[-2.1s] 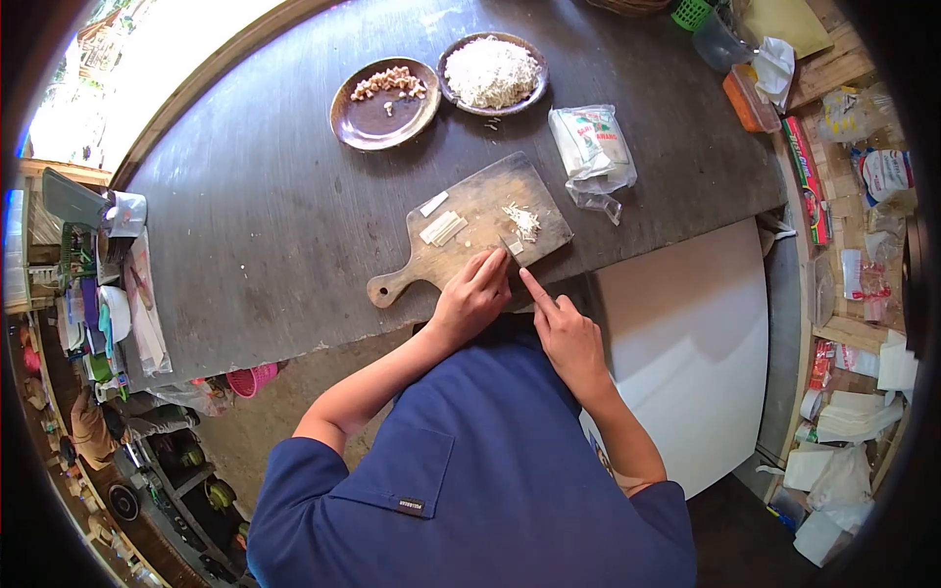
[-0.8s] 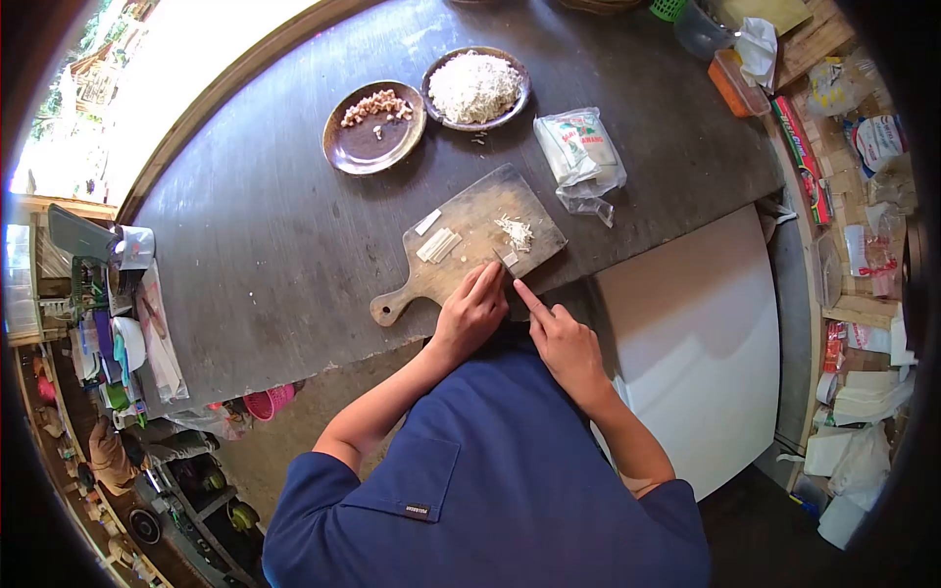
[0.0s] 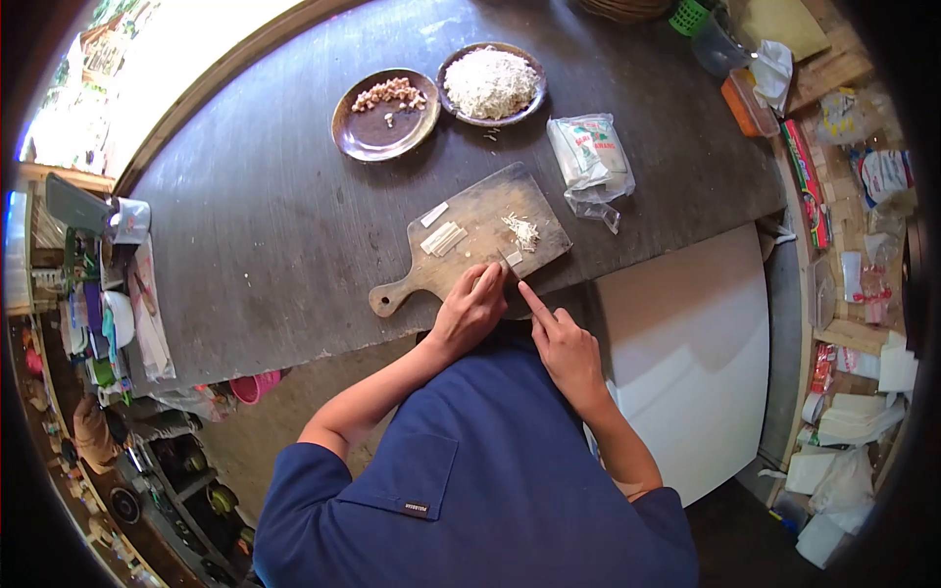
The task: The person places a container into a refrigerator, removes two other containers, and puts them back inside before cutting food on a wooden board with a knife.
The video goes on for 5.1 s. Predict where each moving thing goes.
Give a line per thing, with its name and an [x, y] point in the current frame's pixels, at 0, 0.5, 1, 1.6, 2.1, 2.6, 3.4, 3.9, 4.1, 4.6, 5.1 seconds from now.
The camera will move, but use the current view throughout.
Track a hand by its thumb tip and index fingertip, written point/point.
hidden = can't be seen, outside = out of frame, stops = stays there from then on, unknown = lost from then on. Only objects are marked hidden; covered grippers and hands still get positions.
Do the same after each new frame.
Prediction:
right hand: [534, 324]/[522, 283] [536, 328]/[526, 290] [534, 324]/[523, 287] [525, 311]/[512, 274] [531, 326]/[520, 288] [529, 321]/[516, 284] [522, 315]/[510, 276] [523, 322]/[512, 283] [528, 330]/[518, 292] [520, 314]/[509, 278] [517, 312]/[508, 274]

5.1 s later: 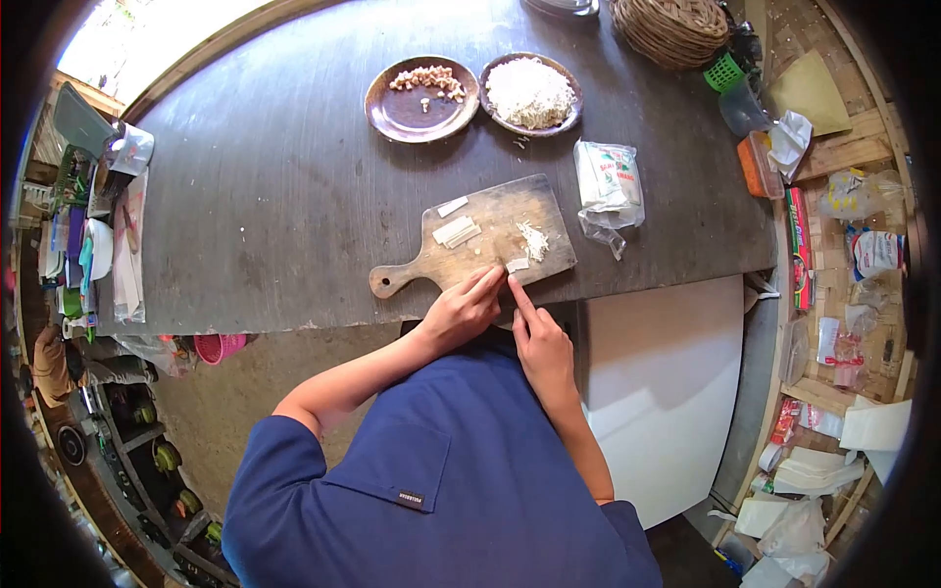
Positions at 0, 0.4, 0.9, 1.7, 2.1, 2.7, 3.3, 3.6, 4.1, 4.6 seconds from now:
kitchen knife: [506, 269] [503, 267] [530, 266] [525, 283] [525, 287] [527, 289] [523, 278] [523, 281] [520, 275] [519, 268]
left hand: [492, 305]/[498, 276] [489, 302]/[498, 275] [499, 289]/[511, 271] [496, 284]/[516, 262] [498, 284]/[517, 264] [499, 282]/[518, 263] [493, 284]/[514, 265] stops
right hand: [516, 317]/[516, 278] [514, 317]/[514, 277] [538, 313]/[539, 276] [527, 332]/[533, 294] [529, 338]/[531, 299] [529, 343]/[532, 303] [525, 329]/[529, 289] [524, 334]/[528, 294] [522, 328]/[527, 287] [521, 319]/[527, 278]

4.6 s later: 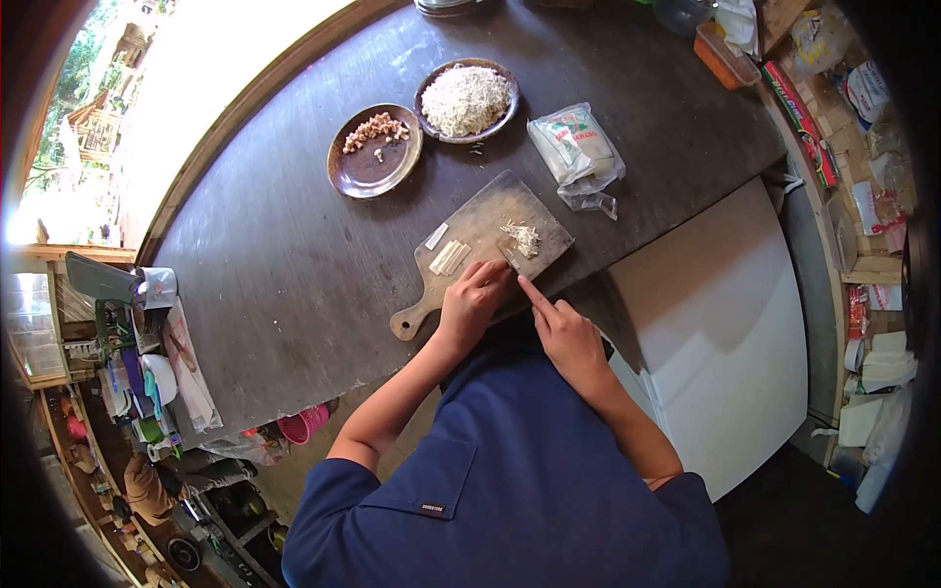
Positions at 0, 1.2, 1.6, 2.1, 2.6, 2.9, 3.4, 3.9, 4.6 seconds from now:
kitchen knife: [515, 269] [511, 267] [519, 281] [515, 275] [513, 298] [533, 262] [537, 260] [540, 272] [536, 287]
white food strip: [456, 260] [456, 260] [456, 260] [456, 260] [456, 260] [456, 258] [482, 263] [509, 269] [511, 272]
left hand: [500, 289]/[509, 272] [501, 289]/[507, 270] [504, 284]/[505, 269] [505, 284]/[505, 271] [452, 262]/[439, 249] [461, 259]/[450, 244] [467, 258]/[467, 248] [516, 278]/[511, 255] [508, 297]/[514, 268]
right hand: [537, 315]/[524, 276] [533, 312]/[520, 275] [542, 324]/[528, 288] [539, 315]/[524, 281] [546, 333]/[528, 300] [555, 302]/[544, 270] [559, 292]/[546, 263] [558, 308]/[549, 278] [560, 325]/[545, 294]

